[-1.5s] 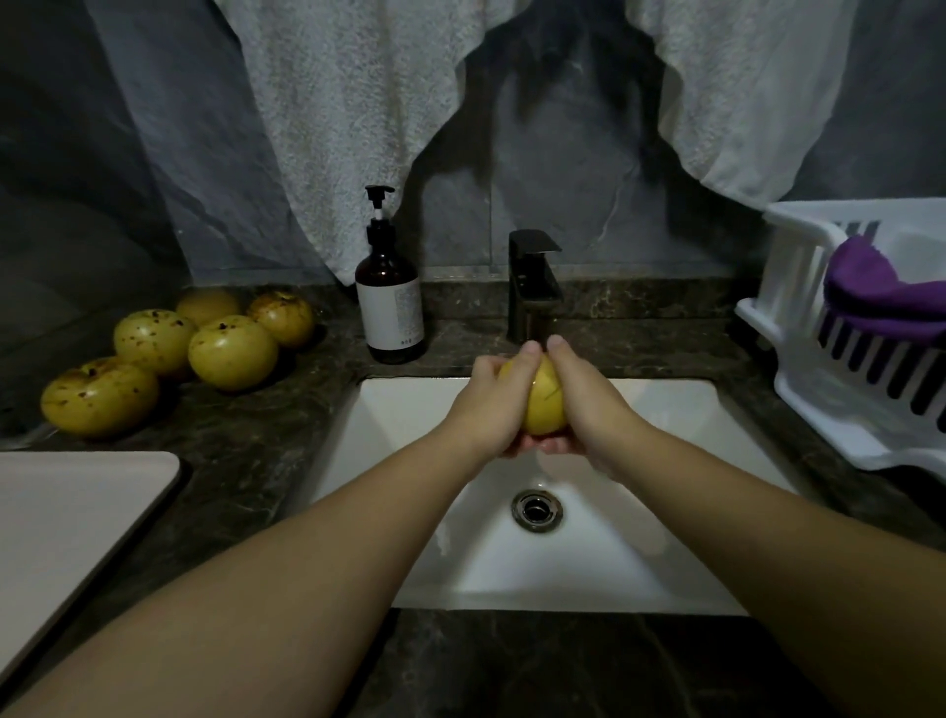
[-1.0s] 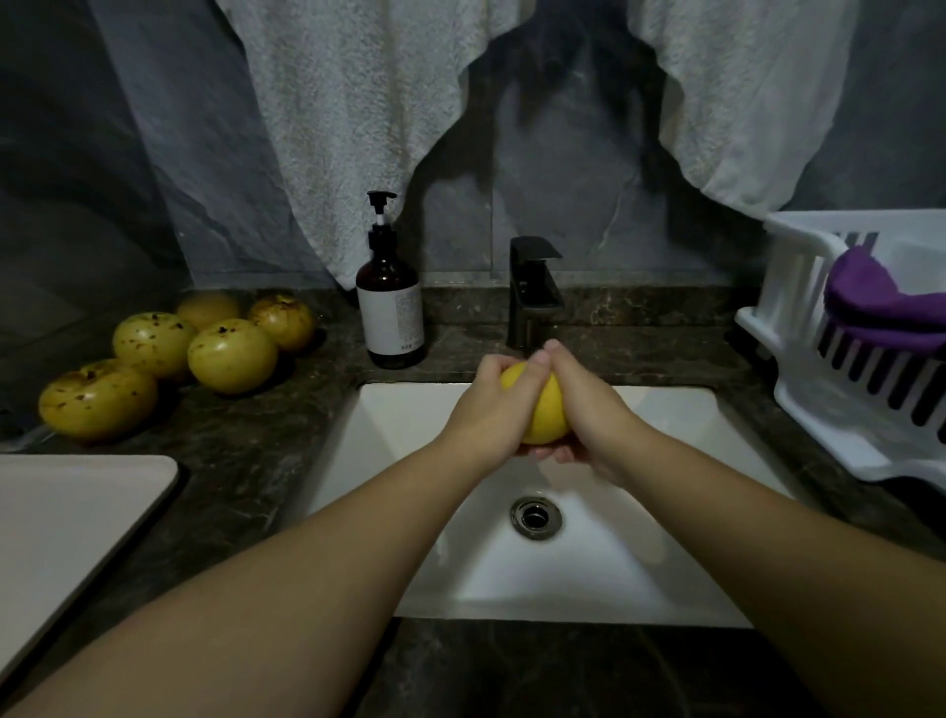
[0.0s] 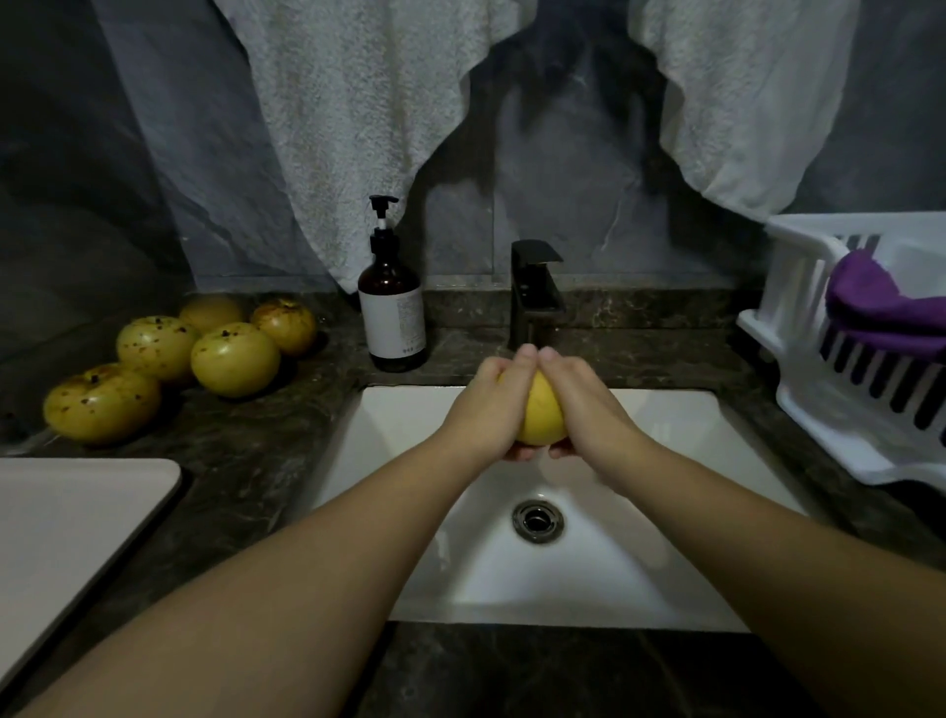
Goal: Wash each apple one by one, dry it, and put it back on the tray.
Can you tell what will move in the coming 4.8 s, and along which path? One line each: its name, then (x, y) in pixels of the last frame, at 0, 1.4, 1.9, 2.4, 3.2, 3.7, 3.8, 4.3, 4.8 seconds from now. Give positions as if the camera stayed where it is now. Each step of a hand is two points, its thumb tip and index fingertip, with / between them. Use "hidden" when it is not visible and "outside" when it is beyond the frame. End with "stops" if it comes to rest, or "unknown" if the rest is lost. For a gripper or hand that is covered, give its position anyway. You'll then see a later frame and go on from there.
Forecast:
left hand: (528, 342)/(531, 370) (526, 347)/(532, 381) (523, 342)/(530, 373) (549, 358)/(533, 372) (500, 339)/(519, 379) (537, 346)/(516, 360) (561, 358)/(521, 359) (537, 349)/(533, 364) (506, 358)/(530, 390)
right hand: (541, 345)/(533, 365) (538, 347)/(533, 366) (539, 346)/(539, 362) (553, 348)/(533, 377) (523, 353)/(538, 356) (542, 336)/(532, 376) (552, 344)/(523, 399) (552, 346)/(529, 382) (510, 384)/(512, 356)

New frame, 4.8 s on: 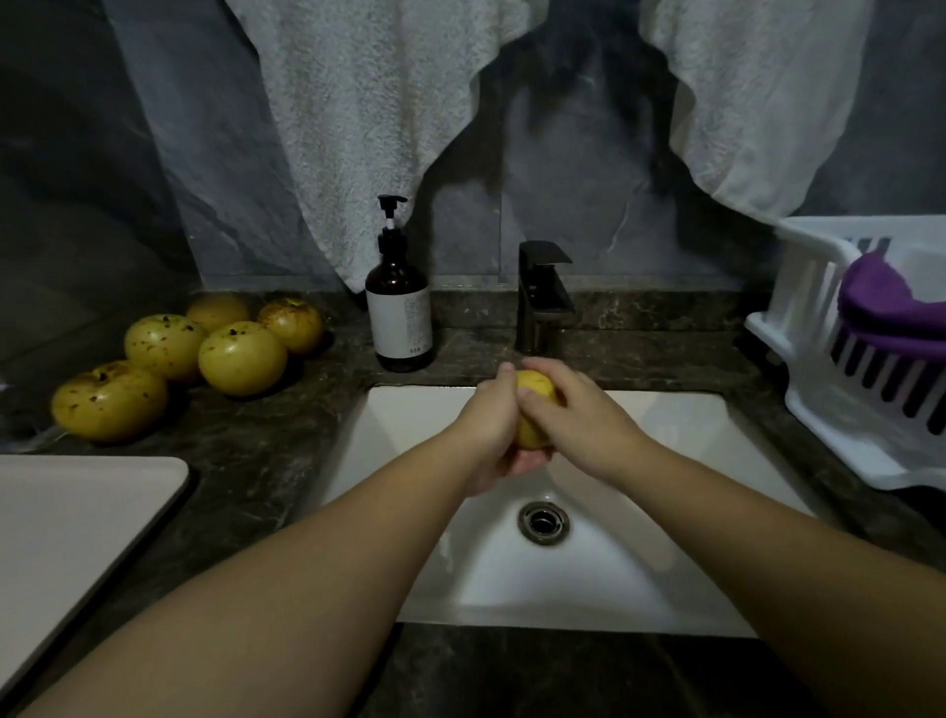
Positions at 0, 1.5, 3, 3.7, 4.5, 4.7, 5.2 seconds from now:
yellow apple: (534, 409) (511, 397) (516, 397) (529, 399) (542, 403) stops
left hand: (513, 359)/(537, 391) (489, 355)/(542, 395) (512, 359)/(541, 384) (511, 361)/(555, 406) (531, 365)/(561, 400) (529, 366)/(555, 393) (519, 363)/(549, 394)
right hand: (517, 385)/(519, 357) (520, 420)/(516, 359) (515, 421)/(529, 371) (508, 450)/(525, 341) (533, 369)/(532, 368) (527, 382)/(531, 360) (536, 384)/(530, 356)

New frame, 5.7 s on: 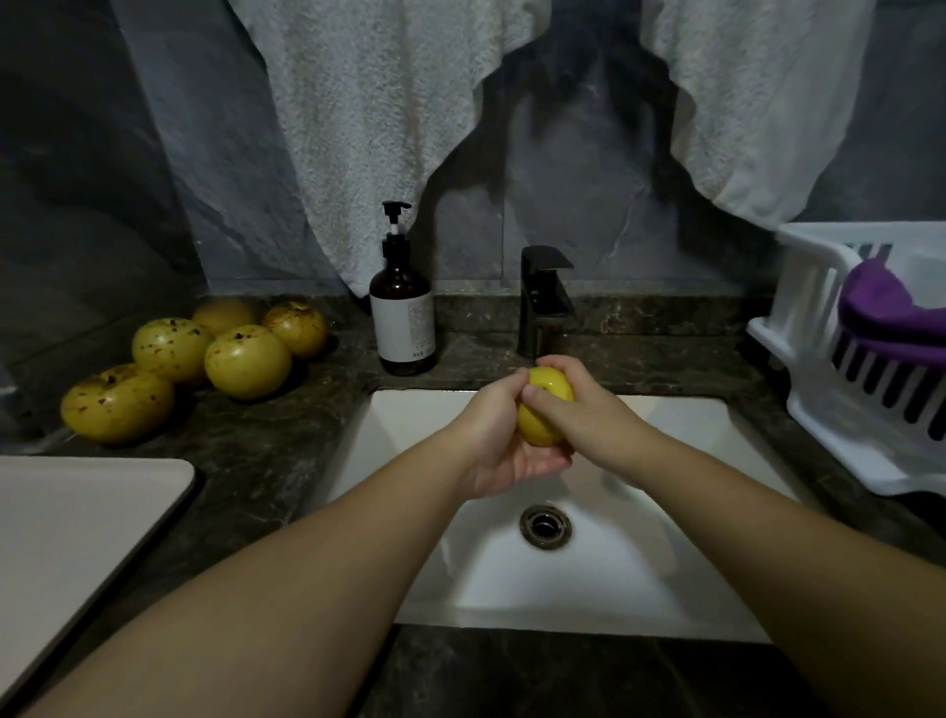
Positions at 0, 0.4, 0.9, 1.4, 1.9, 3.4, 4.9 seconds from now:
yellow apple: (544, 406) (546, 399) (546, 410) (550, 426) (532, 400) (547, 408) (549, 411)
left hand: (527, 373)/(558, 400) (530, 369)/(560, 393) (540, 360)/(567, 384) (552, 372)/(561, 386) (507, 356)/(530, 380) (528, 367)/(530, 373) (538, 363)/(546, 388)
right hand: (521, 385)/(533, 356) (558, 354)/(544, 367) (541, 356)/(521, 353) (556, 364)/(539, 385) (587, 274)/(576, 290) (548, 359)/(532, 426) (551, 360)/(546, 376)

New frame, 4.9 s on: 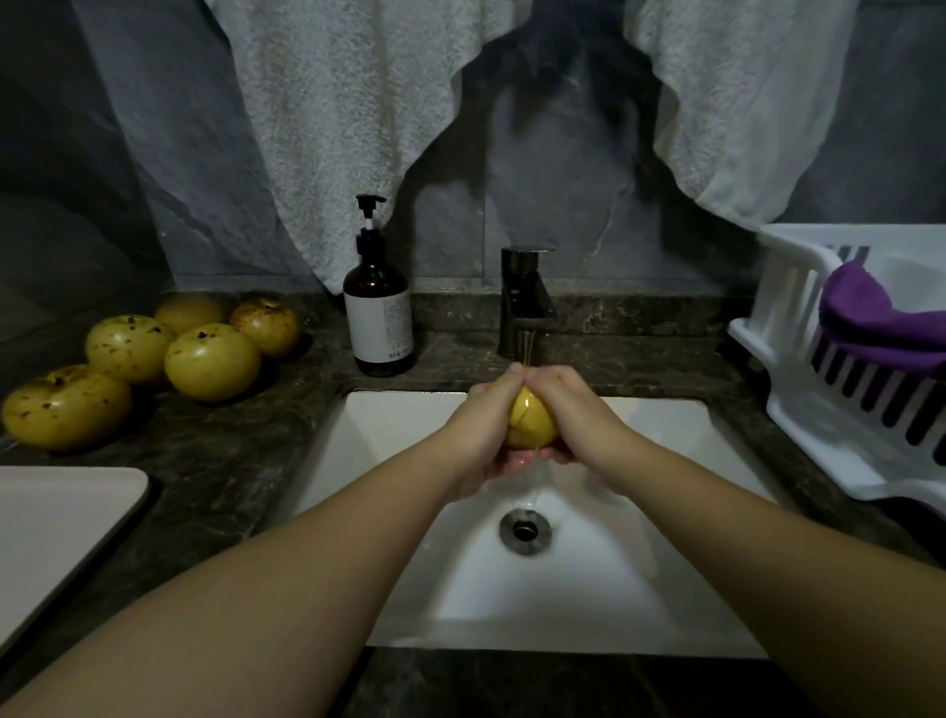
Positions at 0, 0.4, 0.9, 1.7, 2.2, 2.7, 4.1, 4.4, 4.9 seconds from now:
left hand: (518, 364)/(526, 389) (518, 356)/(520, 390) (516, 351)/(526, 389) (529, 357)/(517, 388) (528, 359)/(514, 366) (542, 370)/(538, 391) (510, 370)/(517, 371) (511, 380)/(516, 376) (500, 356)/(516, 370)

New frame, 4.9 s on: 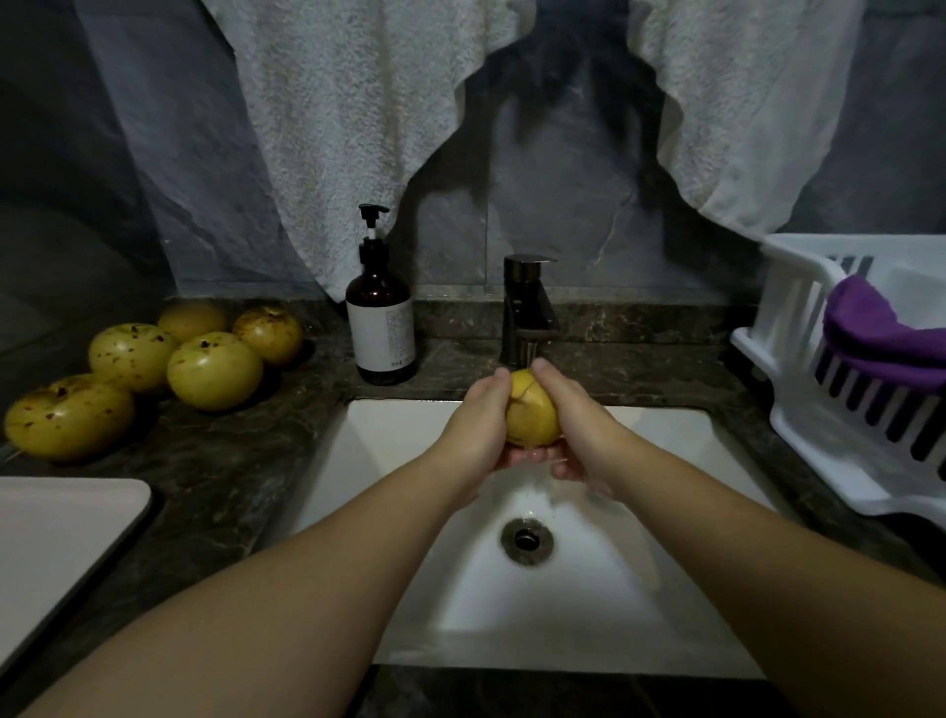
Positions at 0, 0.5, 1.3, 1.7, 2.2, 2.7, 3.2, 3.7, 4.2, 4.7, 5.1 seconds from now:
yellow apple: (531, 409) (523, 412) (517, 405) (514, 405) (511, 401) (515, 407) (510, 403) (515, 410) (521, 411) (529, 415) (528, 405)
left hand: (503, 366)/(518, 379) (513, 360)/(529, 400) (520, 354)/(525, 401) (523, 358)/(513, 379) (526, 357)/(526, 401) (531, 363)/(537, 386) (524, 365)/(516, 380) (513, 365)/(521, 389) (509, 368)/(526, 404) (533, 367)/(534, 408) (532, 374)/(512, 374)

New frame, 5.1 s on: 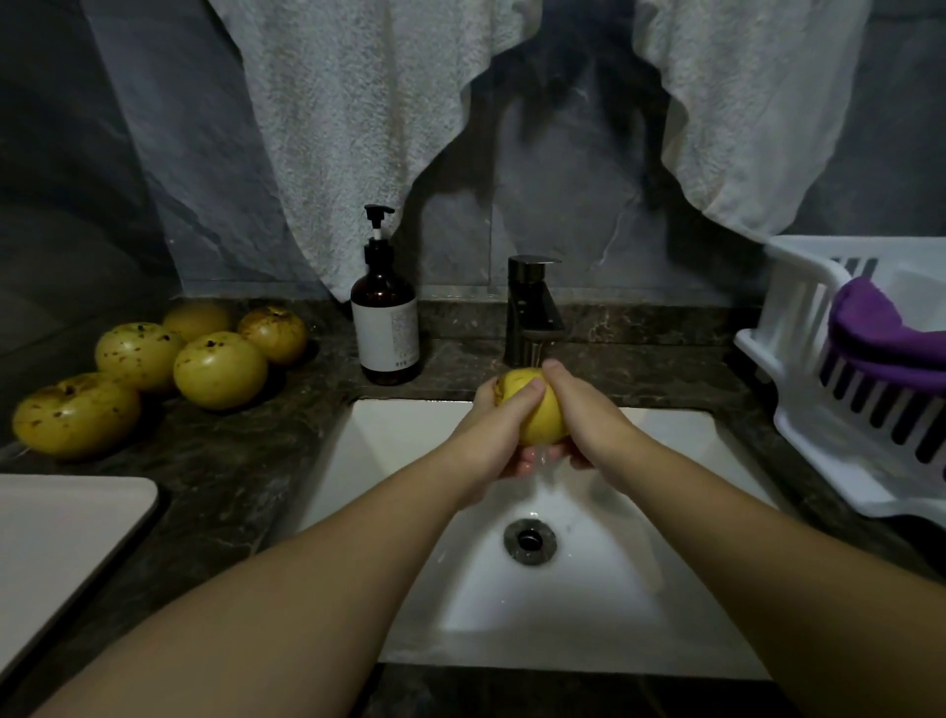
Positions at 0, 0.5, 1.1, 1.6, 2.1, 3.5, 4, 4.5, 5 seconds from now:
left hand: (536, 375)/(516, 375) (545, 364)/(527, 395) (551, 379)/(520, 370) (544, 374)/(547, 388) (553, 388)/(521, 363) (532, 377)/(520, 363) (518, 363)/(541, 413) (542, 374)/(546, 401) (564, 426)/(523, 381)
right hand: (548, 354)/(535, 388) (544, 360)/(537, 379) (543, 362)/(538, 380) (542, 368)/(540, 370) (547, 359)/(521, 394) (567, 364)/(524, 393) (528, 384)/(528, 389) (533, 381)/(553, 353) (522, 447)/(527, 363)

